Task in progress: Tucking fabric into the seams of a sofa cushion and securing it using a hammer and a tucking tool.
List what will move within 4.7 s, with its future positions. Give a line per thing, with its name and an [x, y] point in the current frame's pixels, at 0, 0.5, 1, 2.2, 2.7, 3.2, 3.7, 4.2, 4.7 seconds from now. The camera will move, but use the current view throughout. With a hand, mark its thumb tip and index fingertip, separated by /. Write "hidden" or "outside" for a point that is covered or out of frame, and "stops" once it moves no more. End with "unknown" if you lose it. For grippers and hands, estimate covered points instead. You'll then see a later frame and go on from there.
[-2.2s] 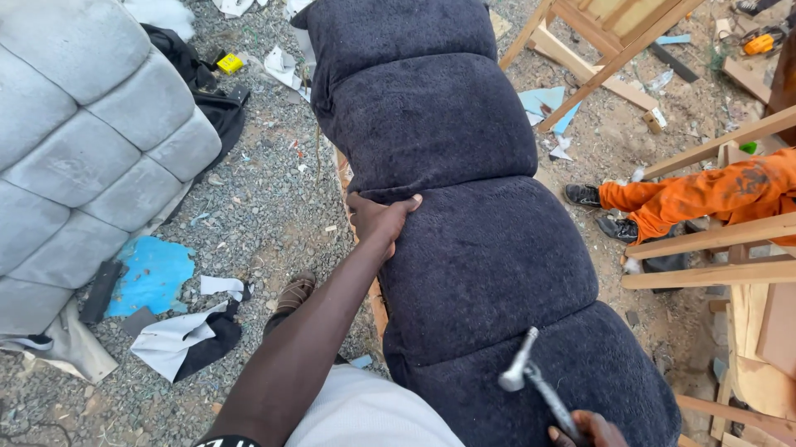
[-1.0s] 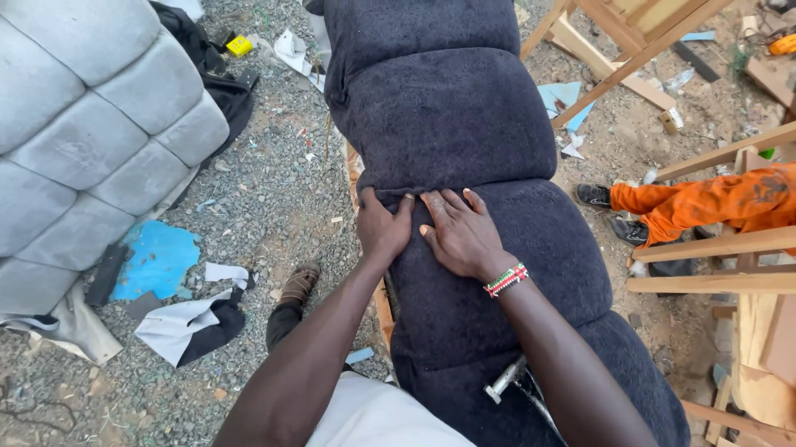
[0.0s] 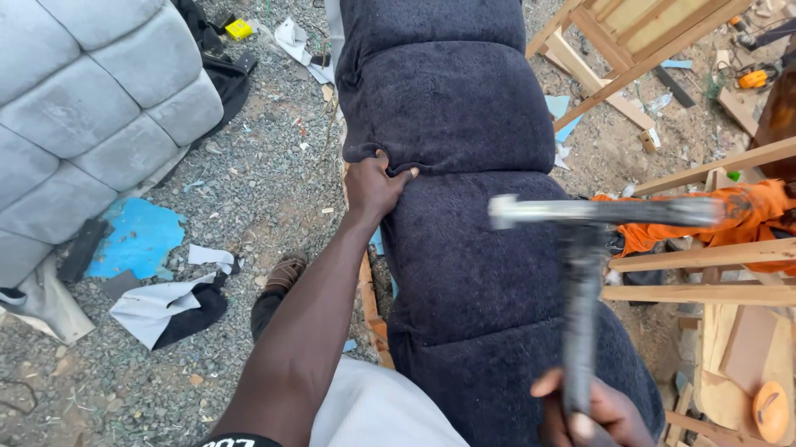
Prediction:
metal hammer: hidden hidden hidden [568, 277] [471, 205] [467, 200] [516, 278] [539, 294] [554, 300]
left hand: [419, 170]/[394, 174] [417, 172]/[386, 154] [415, 171]/[384, 152] [411, 168]/[385, 152] [410, 167]/[385, 150] [409, 169]/[383, 151] [394, 190]/[380, 166] [367, 229]/[381, 241] [472, 140]/[467, 92]

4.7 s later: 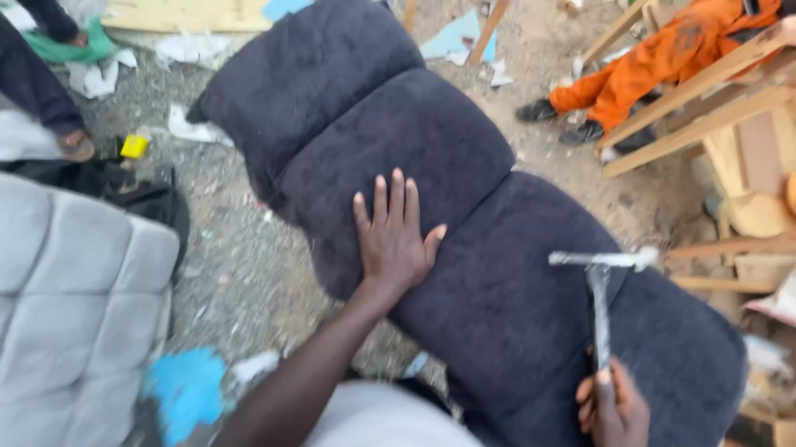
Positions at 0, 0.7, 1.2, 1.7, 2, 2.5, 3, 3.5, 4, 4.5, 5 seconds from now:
metal hammer: [601, 310] [620, 318] [622, 302] [602, 332] stops
right hand: [602, 369]/[589, 351] [594, 371]/[615, 360] [556, 369]/[598, 350] [369, 264]/[381, 283] [378, 291]/[376, 289] [384, 327]/[369, 297] [395, 323]/[383, 294] [394, 317]/[389, 288] [366, 285]/[367, 287] [394, 287]/[382, 282] [405, 312]/[371, 299]

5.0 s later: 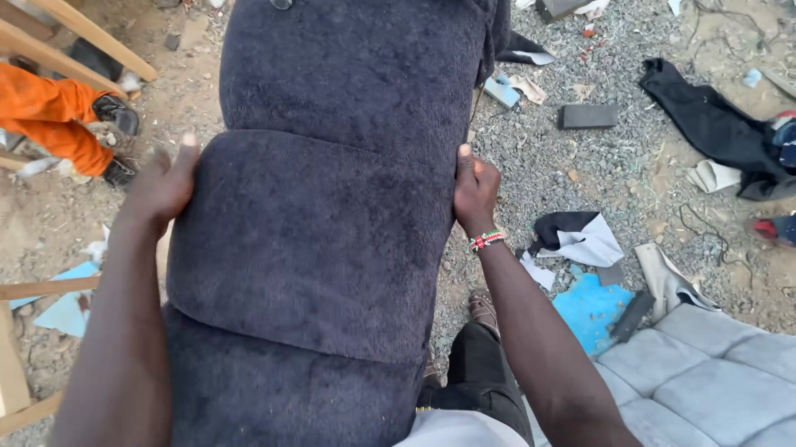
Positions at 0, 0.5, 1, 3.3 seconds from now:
metal hammer: [282, 4] [282, 4] [282, 4] [651, 312]
left hand: [208, 142]/[173, 148] [410, 193]/[321, 139] [451, 239]/[454, 200] [437, 263]/[417, 249]
right hand: [466, 150]/[471, 187] [469, 148]/[465, 184] [464, 151]/[450, 184] [536, 363]/[521, 379]

